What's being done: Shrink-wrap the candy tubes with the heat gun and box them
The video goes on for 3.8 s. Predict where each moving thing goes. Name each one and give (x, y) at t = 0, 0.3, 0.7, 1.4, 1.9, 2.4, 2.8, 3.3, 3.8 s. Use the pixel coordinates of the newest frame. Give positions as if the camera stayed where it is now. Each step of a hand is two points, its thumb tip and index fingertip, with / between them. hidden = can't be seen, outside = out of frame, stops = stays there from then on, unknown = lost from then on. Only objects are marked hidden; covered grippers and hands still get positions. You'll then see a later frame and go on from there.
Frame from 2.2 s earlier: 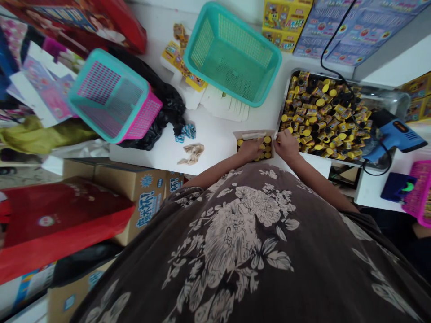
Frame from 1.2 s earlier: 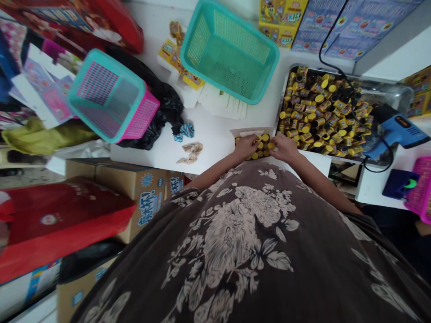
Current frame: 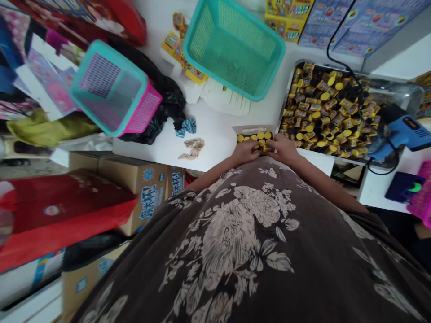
yellow-capped candy tube: hidden hidden (295, 140) (275, 149) hidden hidden hidden hidden hidden
left hand: (256, 150)/(260, 145) (264, 150)/(264, 145) (263, 154)/(265, 151) (260, 153)/(262, 152) (236, 146)/(236, 144) (243, 150)/(237, 140) (253, 158)/(239, 132) (246, 154)/(243, 125) (245, 158)/(241, 133)
right hand: (267, 152)/(266, 147) (266, 151)/(264, 146) (296, 146)/(293, 143) (274, 153)/(273, 148) (270, 153)/(269, 148) (270, 150)/(272, 142) (267, 155)/(277, 134) (270, 144)/(269, 133) (264, 147)/(266, 139)

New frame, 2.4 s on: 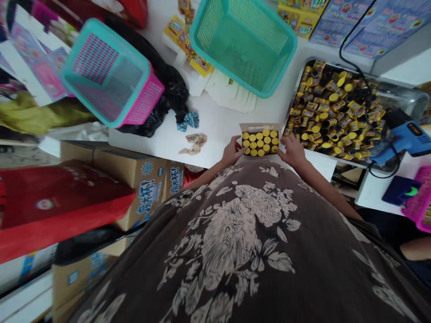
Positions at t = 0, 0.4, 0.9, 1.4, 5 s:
left hand: (246, 148)/(240, 137) (256, 156)/(242, 129) (249, 152)/(247, 122) (248, 156)/(244, 130) (242, 131)/(246, 128)
right hand: (274, 149)/(276, 140) (271, 154)/(281, 133) (274, 142)/(273, 131) (269, 145)/(270, 138) (282, 190)/(283, 191)

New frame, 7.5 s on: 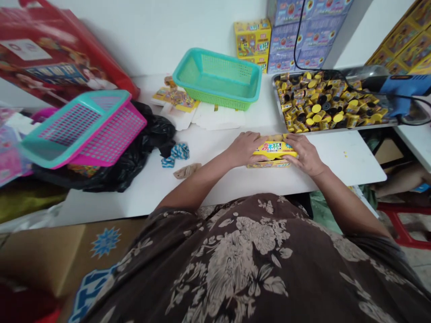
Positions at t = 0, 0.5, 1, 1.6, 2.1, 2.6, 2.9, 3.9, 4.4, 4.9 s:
yellow candy display box: (271, 150) (273, 152) (271, 150) (270, 150) (268, 149) (266, 147) (271, 146) (266, 148) (264, 147) (262, 147)
left hand: (268, 161)/(269, 140) (267, 171)/(270, 141) (262, 170)/(263, 137) (262, 170)/(260, 131) (267, 169)/(263, 133) (269, 167)/(265, 133) (267, 167)/(264, 138) (272, 161)/(277, 158) (268, 157)/(270, 158) (264, 156)/(268, 157)
right hand: (283, 159)/(279, 141) (284, 159)/(278, 141) (285, 159)/(279, 141) (289, 158)/(281, 143) (277, 159)/(272, 151) (262, 156)/(261, 147) (256, 156)/(257, 150) (297, 157)/(293, 147) (429, 149)/outside (418, 150)/outside

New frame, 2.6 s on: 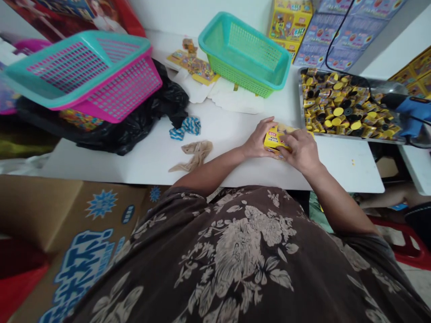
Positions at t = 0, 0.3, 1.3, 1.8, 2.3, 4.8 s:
left hand: (280, 160)/(283, 126) (278, 160)/(280, 131) (285, 155)/(289, 153) (282, 150)/(284, 151) (277, 148)/(282, 150) (283, 153)/(281, 150)
right hand: (277, 148)/(277, 139) (271, 146)/(272, 141) (310, 156)/(307, 146) (420, 173)/outside (410, 173)/(427, 178) outside

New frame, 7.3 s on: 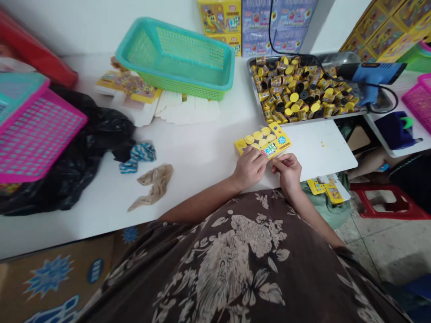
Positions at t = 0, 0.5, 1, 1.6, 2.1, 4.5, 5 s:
yellow candy display box: (263, 145) (263, 145) (262, 148) (262, 148) (265, 147) outside outside
nested teal and green baskets: (176, 59) (176, 59) (184, 62) (148, 81) (133, 80) hidden (120, 6)
left hand: (265, 160)/(266, 163) (275, 157)/(276, 151) (210, 98)/(209, 84) (174, 100)/(180, 96) (268, 168)/(270, 131) unknown
right hand: (271, 159)/(280, 161) (273, 162)/(279, 164) (271, 163)/(276, 165) (271, 163)/(275, 166) (272, 163)/(274, 167) (266, 165)/(270, 167) (267, 166)/(273, 166)

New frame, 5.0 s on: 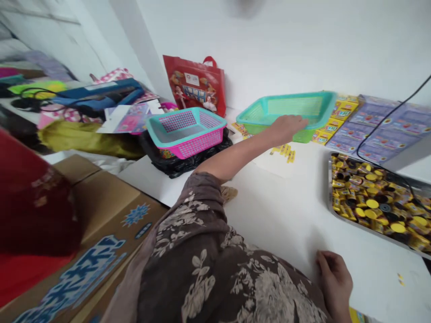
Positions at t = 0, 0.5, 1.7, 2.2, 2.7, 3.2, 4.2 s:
nested teal and green baskets: (286, 115) (192, 99) (189, 113) stops
flat yellow box blank: hidden hidden (267, 158) (327, 206) (332, 221) (330, 236) (326, 238)
small brown picture card: hidden hidden hidden (292, 205) (278, 247) hidden hidden
bunch of small picture cards: hidden hidden hidden (308, 164) (323, 190) (312, 195) (308, 202)
left hand: (288, 128)/(302, 128) (224, 101)/(229, 93) (271, 170)/(273, 169) (303, 180)/(292, 161) (279, 250)/(276, 234) (299, 219)/(297, 204) (306, 210)/(305, 200)
right hand: (317, 250)/(320, 253) (306, 216)/(310, 221) (299, 189)/(297, 195) (342, 212)/(350, 207) (350, 237)/(358, 235) (355, 241)/(364, 235) (347, 240)/(354, 233)

